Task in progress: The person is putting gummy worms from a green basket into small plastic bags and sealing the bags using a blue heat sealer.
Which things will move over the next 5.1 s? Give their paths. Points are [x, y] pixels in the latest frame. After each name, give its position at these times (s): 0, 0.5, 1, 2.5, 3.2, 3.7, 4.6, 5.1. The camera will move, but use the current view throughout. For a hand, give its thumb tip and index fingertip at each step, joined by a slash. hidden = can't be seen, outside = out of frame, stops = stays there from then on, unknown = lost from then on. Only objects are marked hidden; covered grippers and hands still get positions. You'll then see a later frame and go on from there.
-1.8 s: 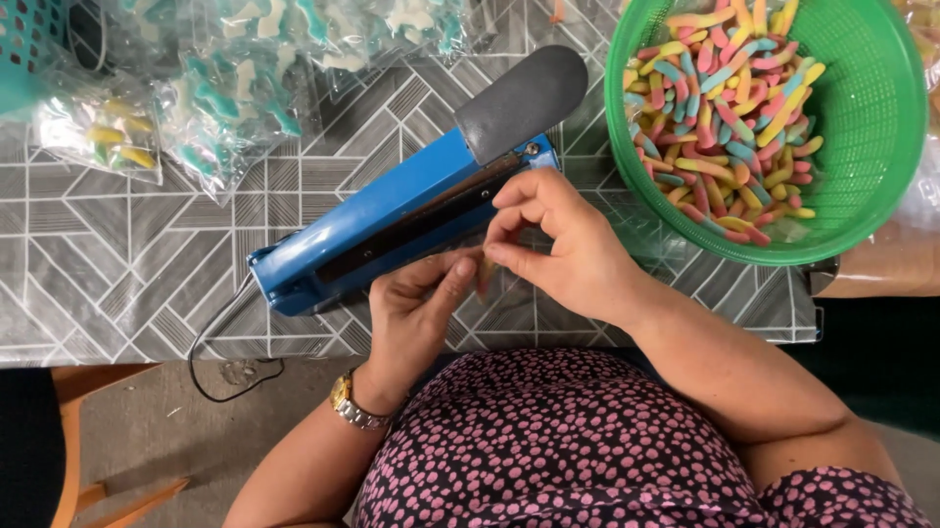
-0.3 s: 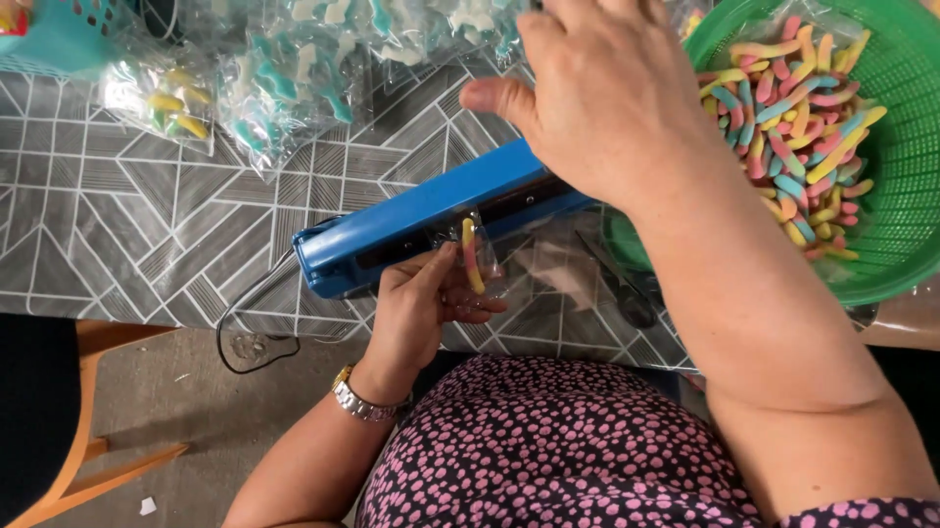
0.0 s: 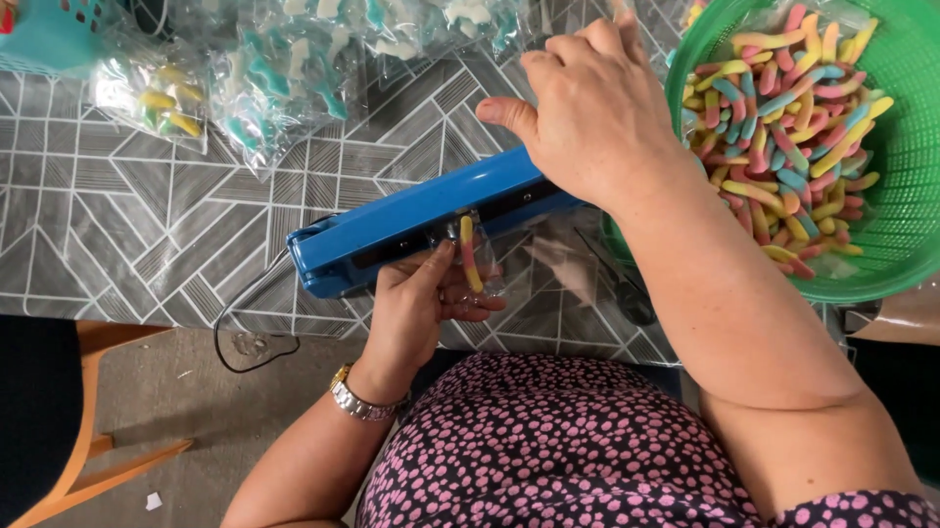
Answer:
blue heat sealer: [455, 210] [453, 211] [443, 214] [438, 218] [458, 202] stops
left hand: [450, 244]/[484, 248] [446, 245]/[480, 258] [482, 295]/[499, 291] [487, 277]/[502, 268] stops
right hand: [482, 110]/[532, 63] [487, 112]/[514, 80] [493, 113]/[510, 95] [492, 113]/[511, 117] [715, 100]/[657, 50] [492, 254]/[468, 215] [503, 203]/[511, 220] [459, 230]/[450, 233]

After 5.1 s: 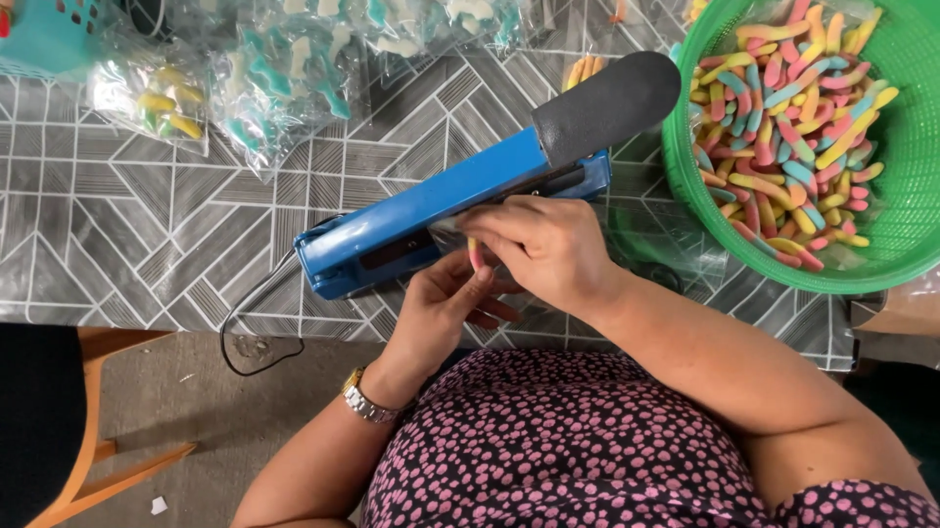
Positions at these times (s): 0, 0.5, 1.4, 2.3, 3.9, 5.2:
blue heat sealer: [467, 199] [467, 199] [467, 199] [467, 199] [462, 207] [446, 212]
small bag with one gummy worm: [474, 252] [529, 293] [533, 313] [575, 262] [572, 270] [572, 270]
small bag with several gummy worms: [583, 70] [583, 70] hidden [594, 29] [473, 260] [469, 248]
left hand: [492, 270]/[503, 261] [538, 290]/[541, 280] [529, 291]/[534, 287] [549, 280]/[575, 257] [469, 261]/[479, 257] [490, 276]/[502, 270]
right hand: [468, 226]/[460, 229] [530, 279]/[535, 276] [626, 54]/[637, 26] [625, 22]/[623, 11] [485, 72]/[554, 43] [514, 86]/[524, 76]

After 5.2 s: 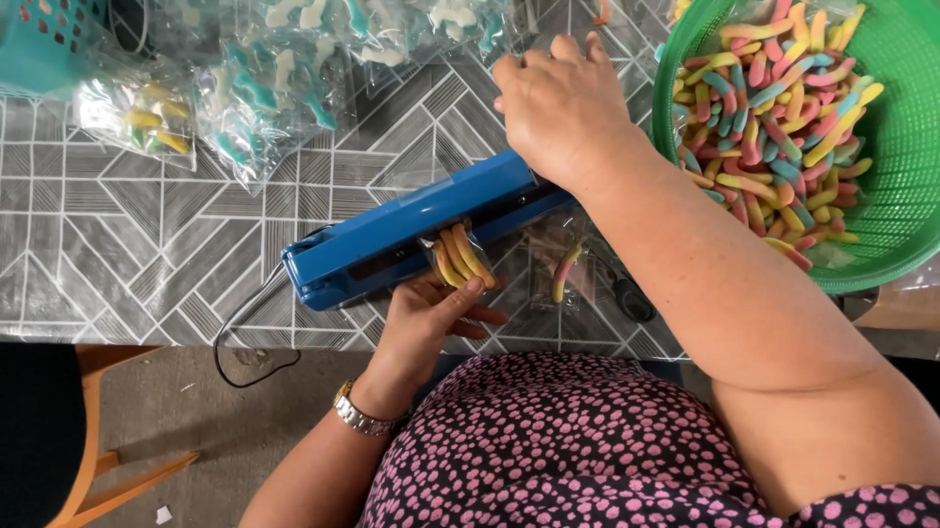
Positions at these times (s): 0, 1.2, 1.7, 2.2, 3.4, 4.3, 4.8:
blue heat sealer: [438, 220] [437, 222] [453, 221] [452, 208] stops
small bag with several gummy worms: [460, 257] [460, 259] [461, 260] [463, 263] [461, 261] [471, 273] [492, 286]
left hand: [481, 284]/[494, 278] [479, 281]/[494, 276] [478, 286]/[493, 278] [483, 285]/[487, 286] [462, 271]/[470, 249] [465, 285]/[472, 256] [489, 286]/[479, 252]
right hand: [500, 94]/[510, 82] [501, 97]/[519, 105] [585, 75]/[553, 78] [505, 252]/[479, 221] [514, 218]/[500, 203] [461, 233]/[453, 218] [489, 248]/[498, 205]

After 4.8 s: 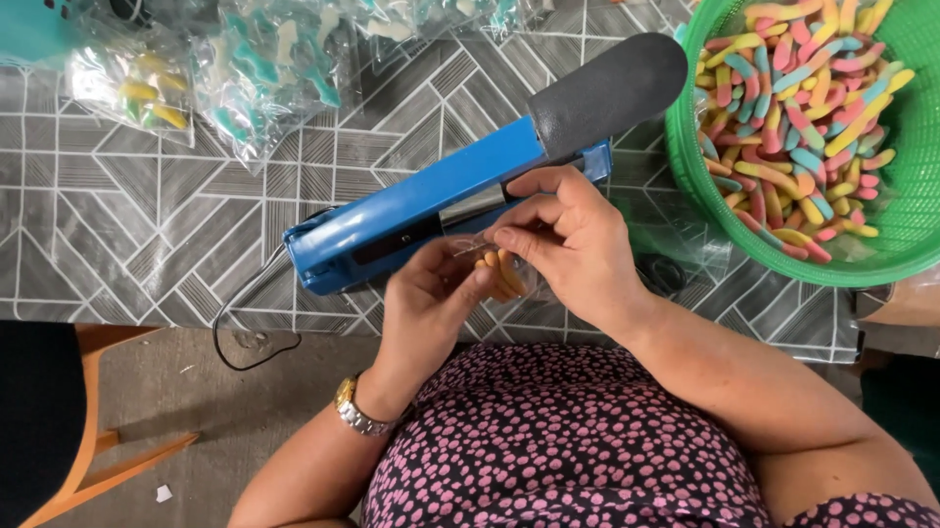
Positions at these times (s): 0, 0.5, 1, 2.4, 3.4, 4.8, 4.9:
small bag with several gummy worms: [498, 271] [512, 277] [511, 273] [464, 248] [462, 248] [438, 236] [448, 244]
left hand: [495, 271]/[484, 236] [487, 260]/[480, 259] [465, 253]/[466, 268] [466, 253]/[483, 259] [469, 253]/[483, 260] [449, 255]/[456, 264] [447, 252]/[455, 261]
right hand: [496, 233]/[506, 188] [503, 240]/[527, 220] [514, 223]/[545, 207] [508, 74]/[557, 38] [528, 81]/[548, 75] [459, 247]/[443, 211] [461, 250]/[444, 194]

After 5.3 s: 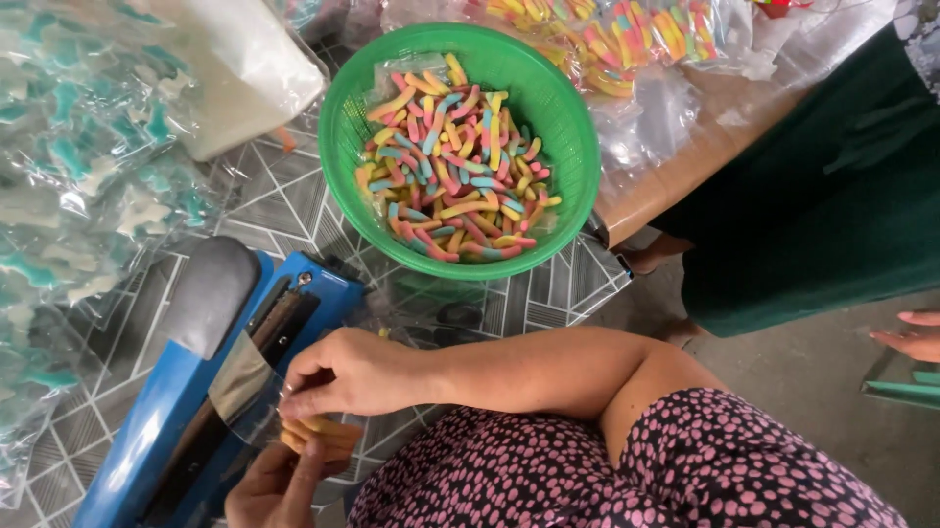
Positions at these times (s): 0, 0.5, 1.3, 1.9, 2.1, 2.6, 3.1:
blue heat sealer: [203, 393] [203, 393] [203, 393] [203, 393] [203, 393] [203, 393] [79, 500]
small bag with several gummy worms: [311, 430] [342, 429] [353, 416] [355, 444] [357, 436] [293, 438] [281, 447]
left hand: [317, 434]/[312, 422] [302, 418]/[310, 422] [285, 406]/[311, 400] [284, 412]/[290, 407] [304, 405]/[277, 380] [306, 437]/[297, 424] [271, 445]/[290, 427]
right hand: [284, 417]/[289, 416] [306, 413]/[309, 413] [318, 385]/[321, 388] [352, 430]/[343, 427] [337, 419]/[339, 416] [284, 406]/[280, 377] [48, 459]/[81, 408]

